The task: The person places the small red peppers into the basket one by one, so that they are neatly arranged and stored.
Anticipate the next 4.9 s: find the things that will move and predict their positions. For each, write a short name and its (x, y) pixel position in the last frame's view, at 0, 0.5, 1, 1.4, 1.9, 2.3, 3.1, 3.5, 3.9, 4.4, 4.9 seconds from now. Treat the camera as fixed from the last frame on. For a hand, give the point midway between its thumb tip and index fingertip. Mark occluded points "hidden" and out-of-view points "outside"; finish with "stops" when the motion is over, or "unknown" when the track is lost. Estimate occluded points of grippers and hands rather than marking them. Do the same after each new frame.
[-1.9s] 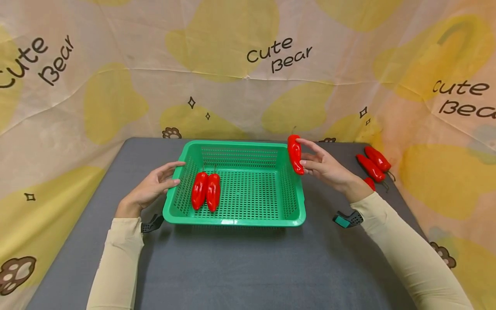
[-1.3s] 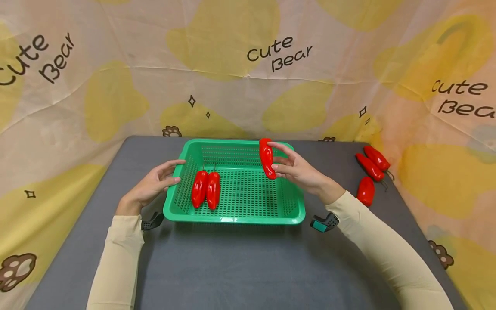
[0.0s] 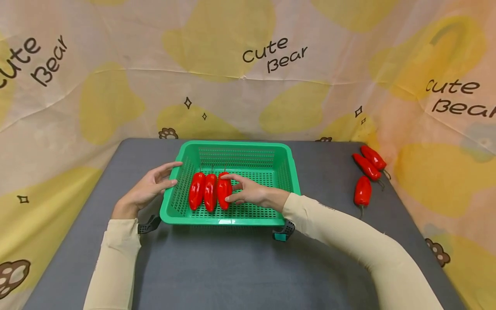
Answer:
right hand: (219, 189) (216, 195) (217, 195) (219, 195) (222, 193) (221, 192) (222, 191) (220, 192) (223, 191) (230, 184) (249, 173)

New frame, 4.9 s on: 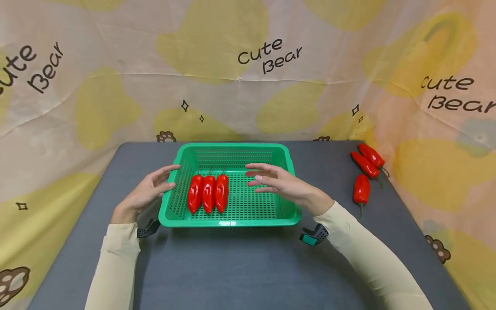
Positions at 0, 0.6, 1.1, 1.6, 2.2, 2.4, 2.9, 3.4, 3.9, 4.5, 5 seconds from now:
small red pepper: (361, 189) (361, 189) (361, 189) (361, 189) (361, 190) (362, 190) (355, 190) (354, 184) (348, 186) stops
right hand: (247, 174) (293, 165) (331, 162) (356, 168) (360, 189) (358, 193) (358, 186) (358, 191) (350, 190) (344, 188) (344, 186)

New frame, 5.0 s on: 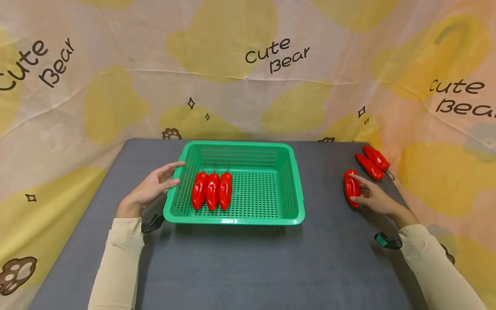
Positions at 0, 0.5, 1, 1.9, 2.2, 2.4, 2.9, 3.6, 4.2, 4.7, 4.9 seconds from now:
small red pepper: (352, 189) (343, 172) (326, 158) (278, 155) (262, 155) (254, 151) (243, 153) (239, 172) (236, 183) (237, 189) (239, 190)
right hand: (348, 187) (342, 169) (326, 154) (277, 153) (262, 153) (253, 148) (239, 151) (235, 171) (232, 182) (234, 186) (234, 186)

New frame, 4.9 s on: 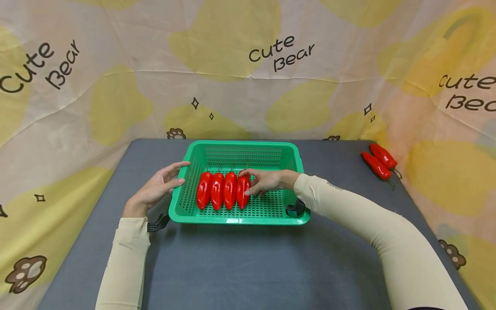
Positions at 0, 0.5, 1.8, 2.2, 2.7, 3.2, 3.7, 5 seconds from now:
right hand: (238, 186) (239, 185) (241, 181) (238, 183) (238, 182) (238, 179) (238, 180) (245, 170)

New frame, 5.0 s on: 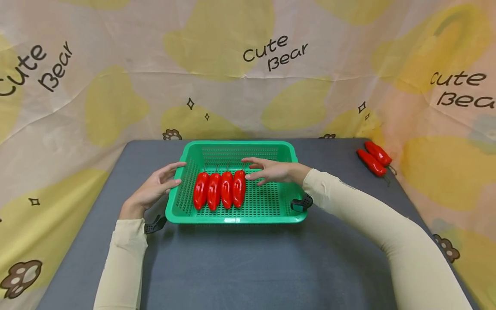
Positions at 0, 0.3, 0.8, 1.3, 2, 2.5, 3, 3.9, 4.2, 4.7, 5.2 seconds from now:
small red pepper: (372, 164) (372, 164) (372, 164) (372, 164) (372, 164) (372, 164) (372, 164) (372, 164) (370, 167) (360, 169) (355, 167)
right hand: (241, 170) (247, 163) (272, 152) (301, 144) (335, 150) (355, 148) (372, 148) (371, 157) (370, 162) (362, 164) (352, 174)

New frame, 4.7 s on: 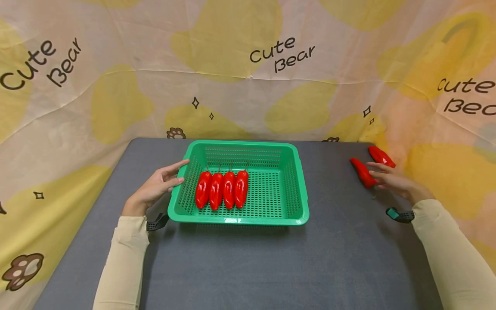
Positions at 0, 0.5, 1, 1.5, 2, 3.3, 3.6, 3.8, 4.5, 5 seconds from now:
small red pepper: (363, 173) (359, 172) (360, 171) (360, 172) (366, 177) (367, 174) (362, 170) (358, 169) (349, 164) (333, 157)
right hand: (365, 169) (355, 178) (356, 175) (357, 172) (362, 177) (361, 169) (355, 168) (351, 168) (344, 161) (328, 155)

